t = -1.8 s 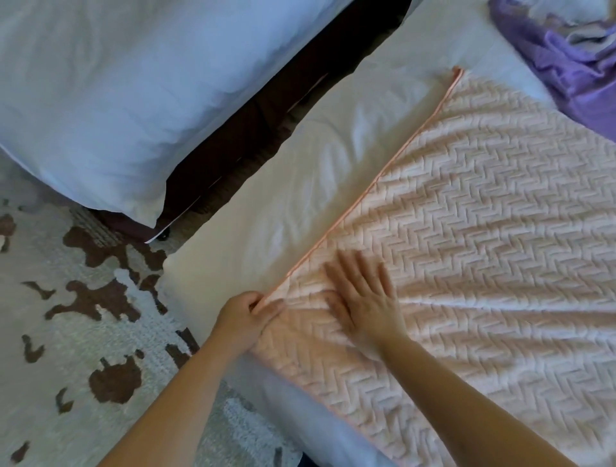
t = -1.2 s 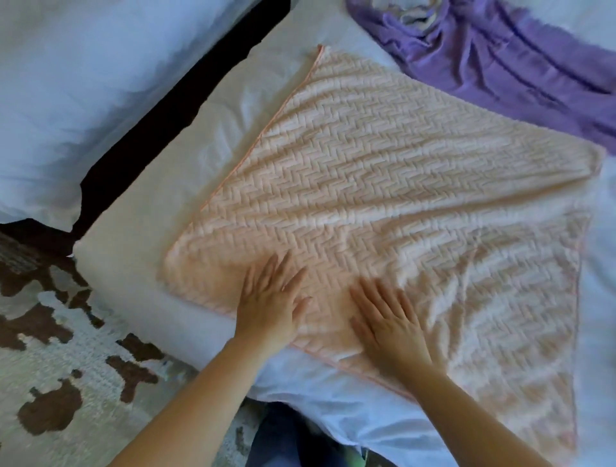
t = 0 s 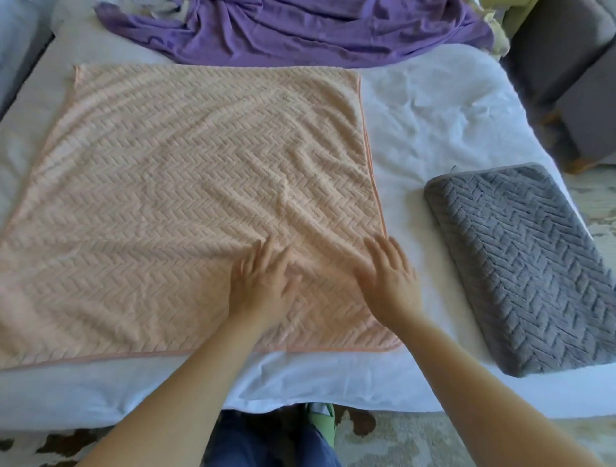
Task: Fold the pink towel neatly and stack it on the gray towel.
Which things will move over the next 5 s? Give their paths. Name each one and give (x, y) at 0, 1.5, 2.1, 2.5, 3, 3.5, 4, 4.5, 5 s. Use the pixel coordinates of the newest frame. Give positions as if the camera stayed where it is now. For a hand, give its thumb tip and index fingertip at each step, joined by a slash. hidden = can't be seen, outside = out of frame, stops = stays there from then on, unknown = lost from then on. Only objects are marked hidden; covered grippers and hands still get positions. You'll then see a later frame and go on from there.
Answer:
pink herringbone towel: (197, 193) (206, 190) (228, 191) (220, 211) (220, 211) (220, 211) (220, 211) (274, 205) (284, 198)
left hand: (298, 272)/(291, 242) (278, 130)/(276, 111) (309, 98)/(305, 79) (290, 100)/(286, 89) (295, 161)/(295, 144) (322, 249)/(331, 221) (232, 292)/(237, 265) (25, 311)/outside outside
right hand: (356, 265)/(367, 236) (348, 124)/(359, 122) (357, 70)/(361, 56) (310, 100)/(318, 86) (352, 157)/(360, 141) (380, 276)/(396, 268) (320, 282)/(332, 252) (177, 302)/(199, 270) (114, 345)/(123, 309)

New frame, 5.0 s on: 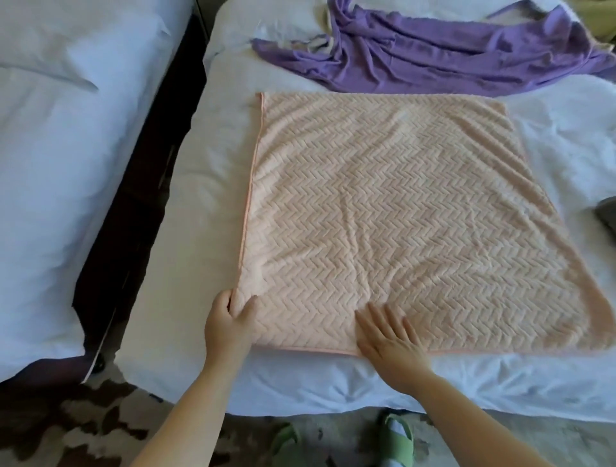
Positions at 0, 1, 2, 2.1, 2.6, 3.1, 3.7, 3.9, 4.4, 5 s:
pink herringbone towel: (404, 212) (410, 218) (435, 230) (433, 236) (423, 249) (425, 233) (426, 219) (426, 218) (431, 211) (432, 207)
left hand: (255, 296)/(247, 296) (610, 319)/(595, 309) (483, 284)/(467, 251) (477, 265)/(460, 236) (458, 180)/(444, 158) (429, 110)/(418, 91) (409, 90)/(385, 96) (408, 92)/(384, 98) (398, 86)/(388, 93) (393, 91)/(383, 93)
right hand: (363, 336)/(361, 305) (589, 278)/(572, 296) (586, 274)/(583, 274) (577, 257)/(573, 259) (517, 164)/(514, 170) (486, 110)/(484, 115) (493, 95)/(492, 102) (494, 97)/(492, 105) (509, 86)/(506, 93) (489, 97)/(485, 96)

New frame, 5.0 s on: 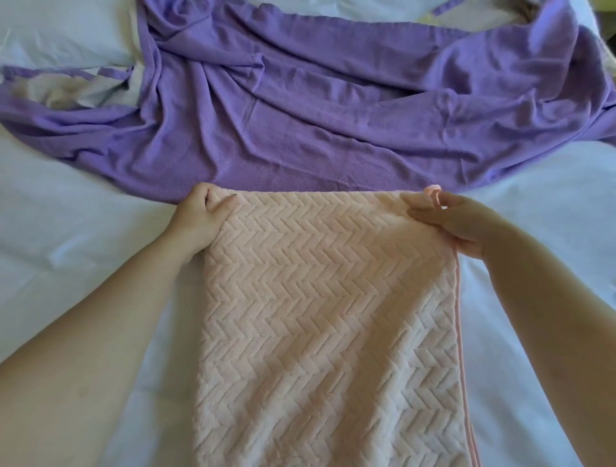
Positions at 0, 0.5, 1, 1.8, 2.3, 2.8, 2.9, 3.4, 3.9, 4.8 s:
pink herringbone towel: (332, 351) (327, 380) (327, 380) (327, 380) (327, 380) (336, 388) (335, 392) (342, 417) (330, 332) (331, 335)
left hand: (235, 195)/(221, 195) (298, 300)/(298, 263) (319, 425)/(310, 368) outside outside outside outside outside outside (243, 438)/(244, 401)
right hand: (407, 210)/(406, 196) (336, 288)/(342, 248) (369, 431)/(376, 373) outside outside outside outside outside (503, 459)/(494, 450) (472, 417)/(463, 392)

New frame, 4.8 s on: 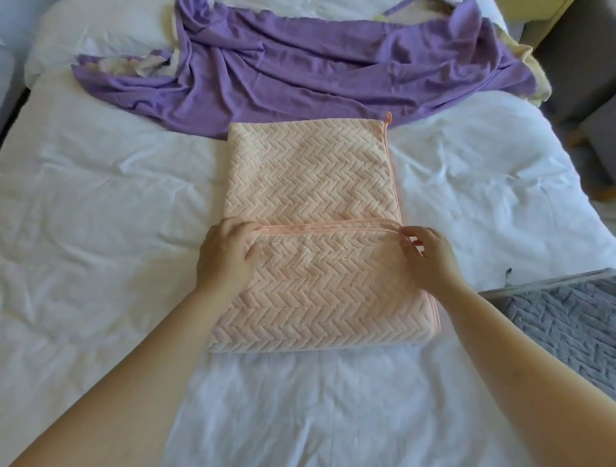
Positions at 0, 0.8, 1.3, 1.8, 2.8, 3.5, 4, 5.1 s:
pink herringbone towel: (318, 236) (315, 238) (317, 234) (313, 268) (309, 290) (308, 297) (308, 285) (312, 201)
left hand: (256, 246)/(256, 226) (251, 233)/(226, 228) (229, 297)/(219, 322) (207, 332)/(196, 351) (229, 316)/(228, 278) (196, 422)/(209, 379) (177, 345)/(200, 313) (220, 174)/(217, 184)
right hand: (403, 236)/(400, 230) (394, 229)/(406, 232) (423, 298)/(420, 305) (422, 353)/(423, 372) (391, 322)/(401, 285) (422, 423)/(421, 386) (458, 325)/(452, 303) (397, 164)/(391, 176)

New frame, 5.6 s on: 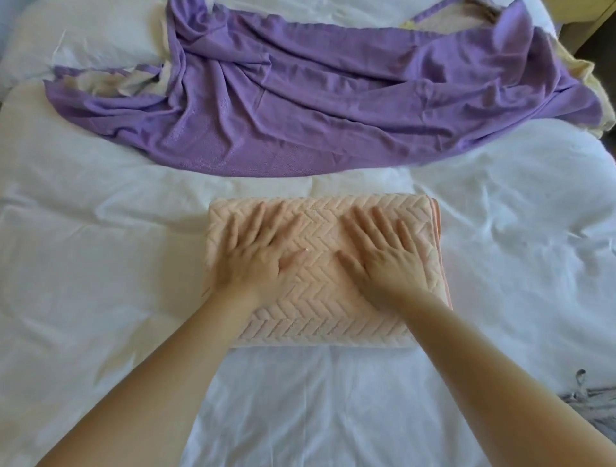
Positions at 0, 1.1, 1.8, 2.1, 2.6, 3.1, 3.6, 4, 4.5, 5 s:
pink herringbone towel: (325, 270) (334, 349) outside outside outside outside outside outside outside outside
left hand: (301, 249)/(297, 211) (208, 293)/(212, 304) outside outside outside outside outside outside outside outside
right hand: (343, 247)/(347, 209) (492, 335)/(465, 345) outside outside outside outside outside outside outside outside

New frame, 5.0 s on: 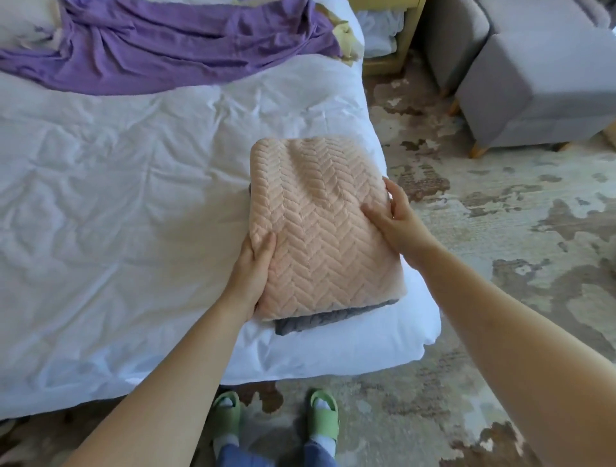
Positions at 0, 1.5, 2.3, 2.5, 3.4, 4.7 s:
left hand: (276, 231)/(273, 224) (267, 150)/(273, 178) (285, 153)/(276, 135) (297, 185)/(288, 161) (299, 221)/(269, 196) (278, 294)/(244, 242)
right hand: (361, 205)/(379, 180) (341, 143)/(354, 166) (327, 137)/(331, 121) (314, 170)/(310, 152) (341, 203)/(348, 174) (350, 273)/(371, 234)

